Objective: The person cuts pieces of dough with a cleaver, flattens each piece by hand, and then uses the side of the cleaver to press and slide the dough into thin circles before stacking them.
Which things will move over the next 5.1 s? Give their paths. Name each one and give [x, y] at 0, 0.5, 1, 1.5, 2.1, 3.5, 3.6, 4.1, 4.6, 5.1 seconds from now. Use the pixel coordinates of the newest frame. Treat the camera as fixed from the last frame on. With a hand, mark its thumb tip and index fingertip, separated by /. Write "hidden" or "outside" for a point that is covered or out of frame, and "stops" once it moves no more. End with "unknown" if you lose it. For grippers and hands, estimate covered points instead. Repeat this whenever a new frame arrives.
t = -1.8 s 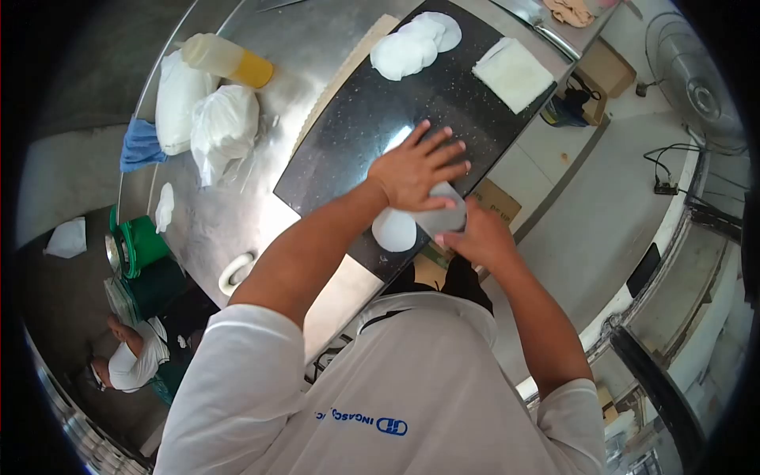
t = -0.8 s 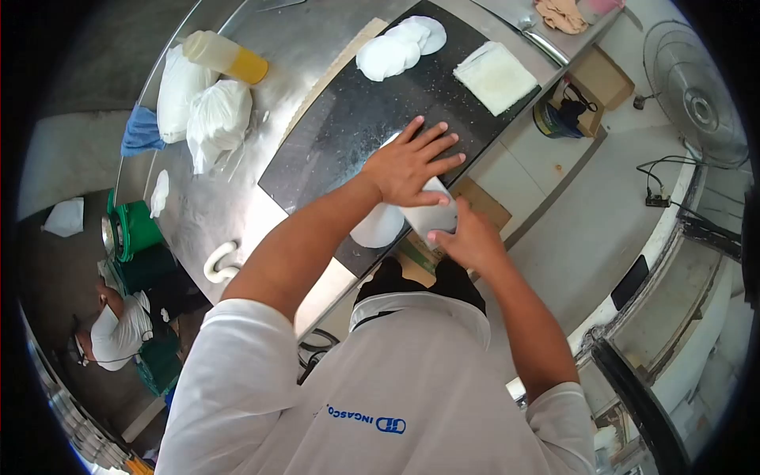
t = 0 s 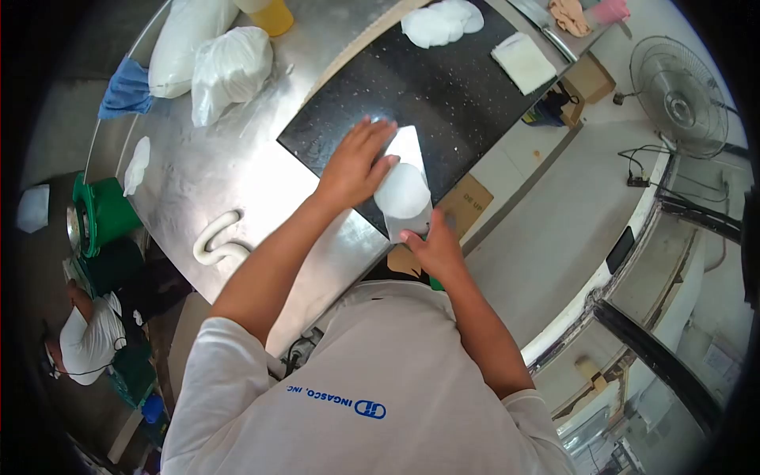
green-handled cleaver: [407, 178] [423, 176] [553, 108] [487, 120] [279, 294] [443, 183] [440, 190] [435, 205] [447, 231] [462, 219]
round dough wrapper: [401, 191] [431, 195] [425, 33] stops
round dough wrapper: hidden hidden hidden hidden [244, 313] [420, 181] stops
left hand: [393, 157]/[394, 124] [424, 181]/[429, 164] [396, 49]/[376, 33] [265, 263]/[249, 272] [259, 295]/[251, 293] [461, 159]/[472, 125] [461, 173]/[473, 139] [453, 193]/[471, 162] [461, 224]/[473, 192] [473, 215]/[486, 183]
right hand: [409, 228]/[432, 207] [440, 225]/[450, 212] [553, 153]/[554, 150] [500, 152]/[499, 157] [320, 296]/[317, 291] [455, 191]/[457, 184] [452, 206]/[455, 190] [440, 236]/[459, 210] [447, 253]/[466, 228] [463, 233]/[478, 211]

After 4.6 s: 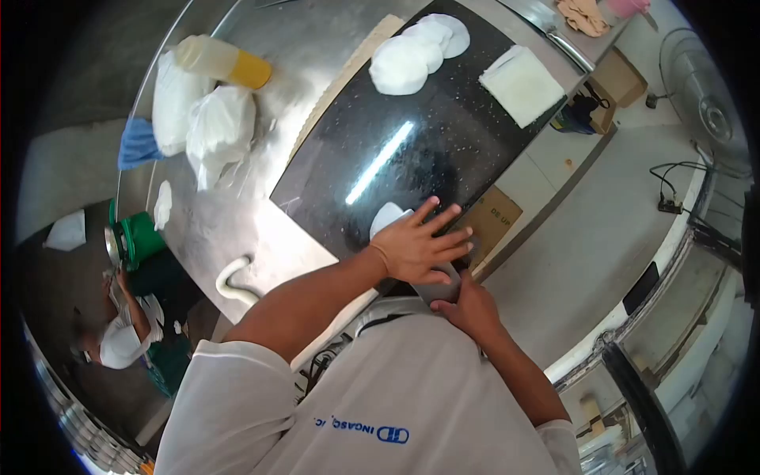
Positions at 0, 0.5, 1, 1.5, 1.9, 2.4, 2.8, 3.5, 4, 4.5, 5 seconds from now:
green-handled cleaver: [436, 281] [449, 272] [446, 254] [395, 231] [404, 222] [480, 196] [540, 178] [561, 172] [556, 170] [581, 171] [593, 116]
stack of round dough wrappers: [420, 49] [420, 49] [420, 49] [420, 49] [420, 49] [420, 49] [420, 49] [415, 61] [437, 63] hidden hidden
round dough wrapper: [386, 221] [386, 221] [386, 221] [396, 237] [393, 254] [451, 117] [398, 76] hidden hidden hidden hidden
left hand: [445, 279]/[463, 243] [459, 269]/[477, 233] [461, 256]/[480, 218] [377, 208]/[375, 168] [386, 245]/[387, 232] [448, 108]/[434, 90] [407, 22]/[395, 6] [442, 32]/[437, 26] [464, 44]/[455, 34] unknown
right hand: [436, 300]/[460, 273] [449, 285]/[472, 259] [446, 287]/[470, 258] [405, 268]/[430, 251] [407, 273]/[422, 252] [499, 246]/[506, 229] [550, 223]/[555, 214] [574, 217]/[578, 212] [570, 216]/[574, 210] [580, 216]/[584, 208] [578, 148]/[572, 141]

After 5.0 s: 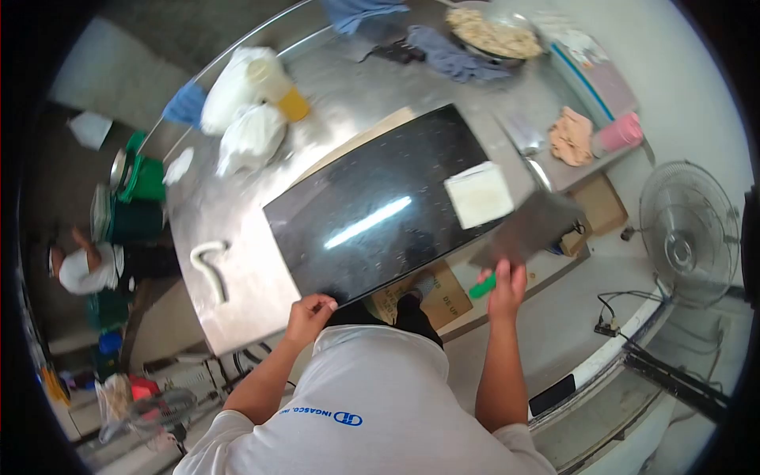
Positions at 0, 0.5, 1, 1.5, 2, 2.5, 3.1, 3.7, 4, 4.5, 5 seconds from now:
green-handled cleaver: [526, 232] [359, 275] [225, 317] [369, 330] [475, 219] [362, 291] [356, 291] [359, 323] [371, 280] [368, 290] [398, 258]
left hand: [333, 302]/[331, 301] [225, 294]/[213, 295] [221, 312]/[215, 313] [311, 297]/[308, 283] [378, 276]/[384, 240] [374, 281]/[395, 254] [372, 286]/[400, 264] [370, 311]/[394, 289] [385, 272]/[405, 244] [386, 277]/[404, 247] [400, 248]/[411, 210]
right hand: [501, 254]/[501, 248] [360, 314]/[365, 312] [245, 330]/[248, 325] [374, 362]/[381, 360] [471, 245]/[466, 253] [370, 300]/[384, 296] [355, 312]/[385, 294] [357, 333]/[383, 320] [366, 306]/[395, 290] [367, 311]/[389, 292] [391, 290]/[416, 282]

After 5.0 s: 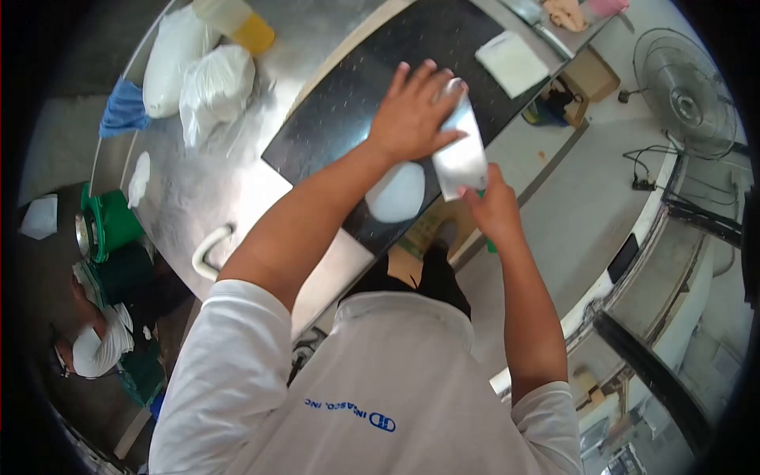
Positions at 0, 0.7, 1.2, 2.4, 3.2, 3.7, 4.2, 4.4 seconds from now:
green-handled cleaver: [458, 145] [400, 193] [515, 152] [313, 281] [557, 95] [426, 237] [435, 229] [431, 185]
dough rope: [198, 261] [198, 261] [198, 261] [257, 277] [225, 245] stops
round dough wrapper: [395, 194] [399, 209] [453, 12] [439, 13] stops
left hand: [461, 130]/[462, 83] [390, 187]/[393, 178] [437, 7]/[429, 4] [309, 283]/[300, 282] [446, 187]/[438, 144] [436, 214]/[450, 174] [438, 227]/[462, 193] [441, 181]/[460, 147]
right hand: [461, 186]/[481, 169] [417, 235]/[433, 221] [537, 195]/[542, 191] [364, 300]/[364, 290] [554, 124]/[542, 125] [432, 235]/[439, 225] [431, 244]/[453, 211] [436, 220]/[455, 186]

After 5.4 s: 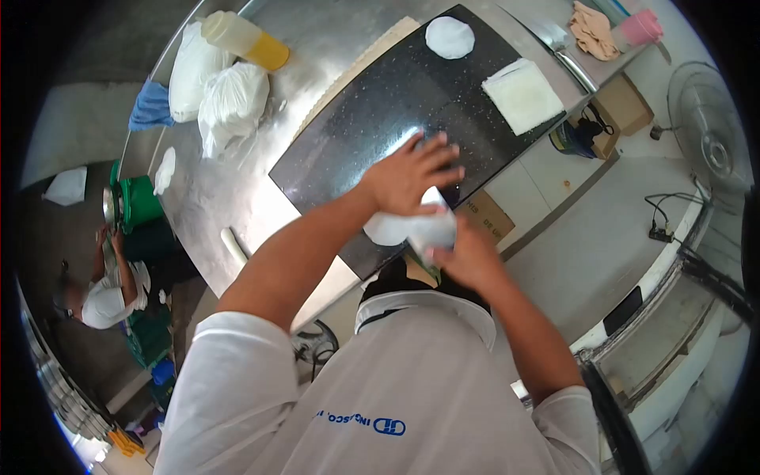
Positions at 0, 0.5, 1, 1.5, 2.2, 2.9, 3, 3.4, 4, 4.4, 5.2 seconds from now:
green-handled cleaver: [429, 226] [425, 238] [456, 177] [396, 205] [512, 194] [445, 172] [378, 225] [305, 292] [572, 213] [478, 172] [428, 220]
dough rope: [235, 249] [235, 249] [235, 249] [235, 249] [235, 249] [255, 278] [256, 278] [253, 280] [235, 249] stops
round dough wrapper: [386, 229] [386, 229] [386, 229] [380, 233] [458, 43] [448, 39] stops
left hand: [442, 210]/[457, 175] [442, 225]/[456, 183] [449, 164]/[457, 120] [377, 225]/[375, 210] [442, 46]/[429, 25] [305, 268]/[290, 274] [303, 271]/[289, 274] [296, 295]/[286, 292] [432, 226]/[428, 183] [437, 206]/[431, 162] [438, 214]/[457, 177]
right hand: [433, 249]/[453, 221] [428, 264]/[447, 233] [446, 227]/[472, 211] [399, 254]/[422, 237] [531, 242]/[543, 233] [457, 217]/[461, 214] [405, 268]/[408, 261] [343, 306]/[343, 301] [562, 259]/[553, 249] [489, 206]/[491, 210] [432, 249]/[459, 219]

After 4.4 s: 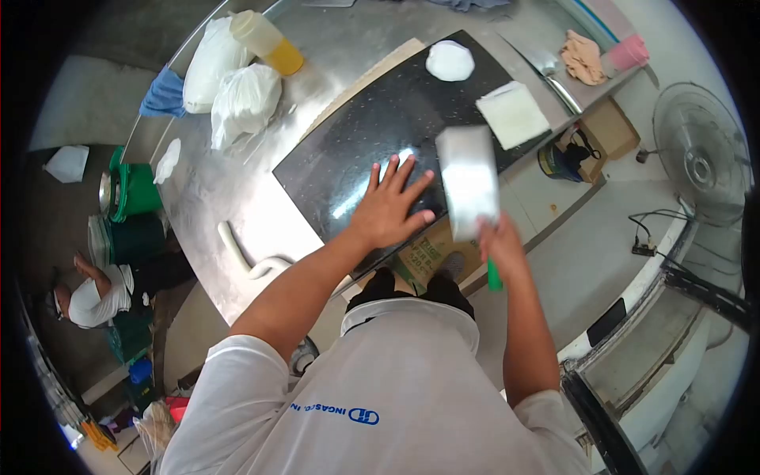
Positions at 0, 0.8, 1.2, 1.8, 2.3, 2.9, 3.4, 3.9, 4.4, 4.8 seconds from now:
green-handled cleaver: [469, 183] [420, 225] [424, 233] [425, 221] [428, 229] [452, 183] [398, 205] [418, 233] [542, 140] [446, 181]
dough rope: [247, 271] [247, 271] [247, 271] [247, 271] [247, 271] [247, 271] [247, 271] [247, 271] [247, 271] [227, 277]
round dough wrapper: hidden [386, 225] [386, 225] [386, 225] [386, 225] [386, 225] [389, 227] [419, 181] [445, 62] [445, 62]
left hand: [430, 210]/[427, 170] [430, 219]/[449, 186] [436, 227]/[451, 194] [439, 211]/[452, 177] [445, 209]/[456, 174] [437, 162]/[440, 122] [384, 214]/[385, 199] [425, 162]/[428, 147] [404, 155]/[400, 139] [300, 265]/[285, 275]
right hand: [478, 214]/[479, 219] [423, 253]/[449, 227] [425, 260]/[450, 238] [431, 247]/[456, 219] [432, 251]/[447, 224] [443, 228]/[462, 215] [396, 254]/[418, 240] [444, 269]/[453, 252] [527, 182]/[523, 179] [452, 218]/[454, 223]

